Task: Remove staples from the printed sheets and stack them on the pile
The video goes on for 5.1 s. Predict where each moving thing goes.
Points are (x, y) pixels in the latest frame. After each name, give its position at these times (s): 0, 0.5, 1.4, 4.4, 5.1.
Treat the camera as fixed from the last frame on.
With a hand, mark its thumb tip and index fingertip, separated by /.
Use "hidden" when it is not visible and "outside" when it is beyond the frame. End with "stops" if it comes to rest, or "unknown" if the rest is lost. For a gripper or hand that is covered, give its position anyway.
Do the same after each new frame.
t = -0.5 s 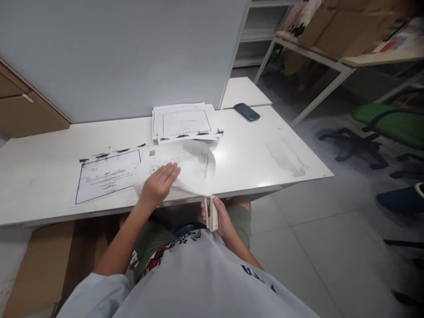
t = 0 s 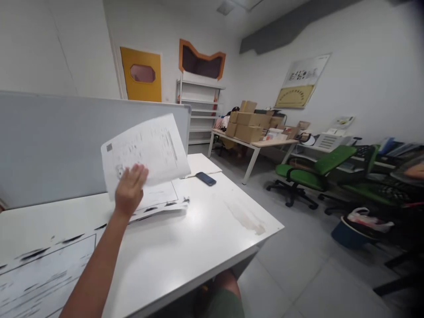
cream stapler: hidden hidden (104, 280) (142, 246) (110, 247)
printed sheet with QR code: (146, 155) (155, 196) (163, 204) stops
left hand: (135, 185)/(147, 169) (169, 224)/(170, 206) (82, 290)/(119, 245) (147, 231)/(152, 242) (108, 228)/(124, 237)

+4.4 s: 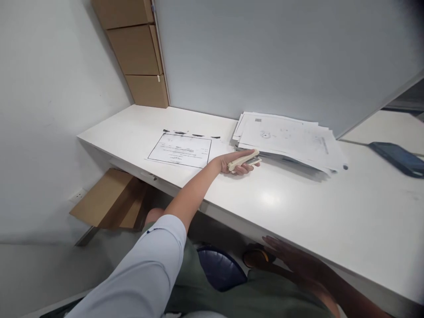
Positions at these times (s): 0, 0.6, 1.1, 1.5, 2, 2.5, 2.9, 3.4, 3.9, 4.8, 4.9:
cream stapler: (244, 161) (219, 144) (180, 152) (187, 155) (192, 164) (193, 163) (190, 162) (190, 164) (196, 169) (198, 170) (201, 171)
certificate sheet with thick black border: (182, 148) (182, 148) (182, 148) (179, 146) (191, 140) (196, 143) (190, 144) (188, 146) (188, 148) (247, 141) (251, 141)
left hand: (255, 151)/(257, 163) (223, 127)/(233, 142) (186, 139)/(191, 147) (192, 143)/(201, 155) (192, 150)/(202, 155) (192, 150)/(199, 153) (188, 150)/(192, 152) (189, 152)/(192, 152) (204, 157)/(205, 159) (206, 163)/(212, 161) (208, 162)/(213, 161)

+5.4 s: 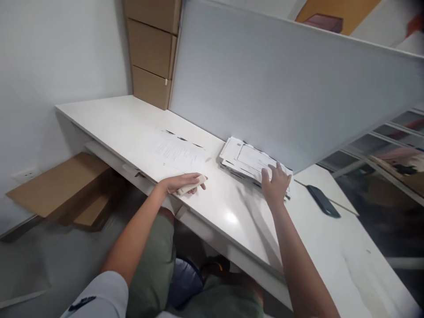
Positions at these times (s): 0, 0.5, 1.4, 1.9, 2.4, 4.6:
cream stapler: (191, 185) (190, 181) (188, 176) (186, 173) (182, 170) (191, 181)
borderless printed text sheet: (179, 153) (178, 153) (208, 160) (213, 157) (214, 158) (263, 161)
left hand: (197, 173)/(201, 172) (200, 176)/(206, 177) (195, 164)/(199, 170) (190, 161)/(195, 166) (185, 155)/(185, 159) (201, 173)/(201, 178)
right hand: (259, 168)/(258, 167) (199, 172)/(200, 164) (232, 160)/(227, 164) (228, 161)/(231, 160) (230, 160)/(231, 159) (294, 176)/(294, 175)

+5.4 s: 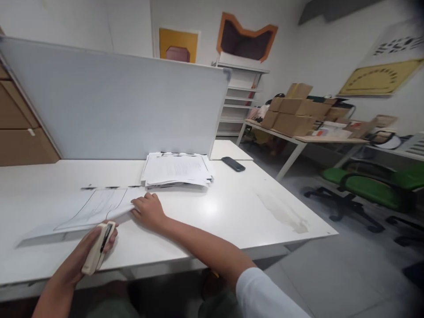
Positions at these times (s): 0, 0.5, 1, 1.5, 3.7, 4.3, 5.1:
printed sheet with thin border: (89, 210) (101, 208) (96, 220) (108, 214) (87, 216) (89, 214) (91, 212)
left hand: (105, 226)/(113, 229) (110, 227)/(120, 226) (98, 226)/(114, 237) (94, 220)/(104, 222) (92, 223)/(97, 228) (94, 221)/(98, 227) (97, 220)/(99, 228)
right hand: (130, 213)/(128, 202) (138, 207)/(142, 189) (145, 204)/(144, 195) (151, 196)/(150, 192) (145, 196)/(140, 188) stops

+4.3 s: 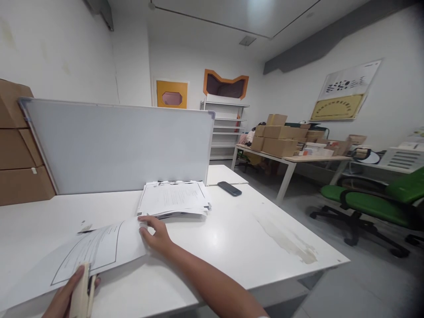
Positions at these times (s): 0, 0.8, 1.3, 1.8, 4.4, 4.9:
cream stapler: (83, 292) (83, 293) hidden hidden hidden (93, 301)
printed sheet with thin border: (86, 254) (88, 251) (88, 252) (94, 248) (100, 221) (123, 224)
right hand: (142, 230)/(138, 220) (142, 230)/(137, 222) (142, 231)/(138, 222) (143, 228)/(141, 221) (148, 212)/(153, 215) (157, 219)/(161, 220)

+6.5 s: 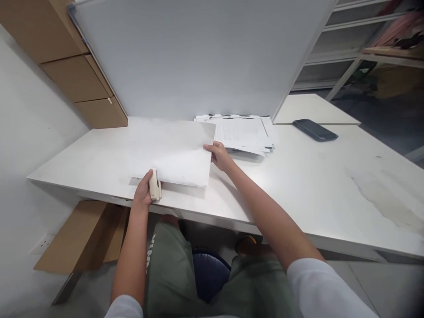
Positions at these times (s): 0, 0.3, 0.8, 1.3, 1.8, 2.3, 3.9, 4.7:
cream stapler: (155, 185) (153, 183) (150, 178) (155, 182) (156, 182) (156, 183) hidden hidden
certificate sheet with thick black border: hidden hidden hidden hidden hidden hidden (235, 130) (183, 137)
printed sheet with thin border: (171, 152) (169, 151) (158, 145) (196, 131) (229, 119) (222, 123) (168, 149) (148, 164)
right hand: (202, 145)/(208, 150) (201, 145)/(205, 148) (205, 128)/(204, 125) unknown

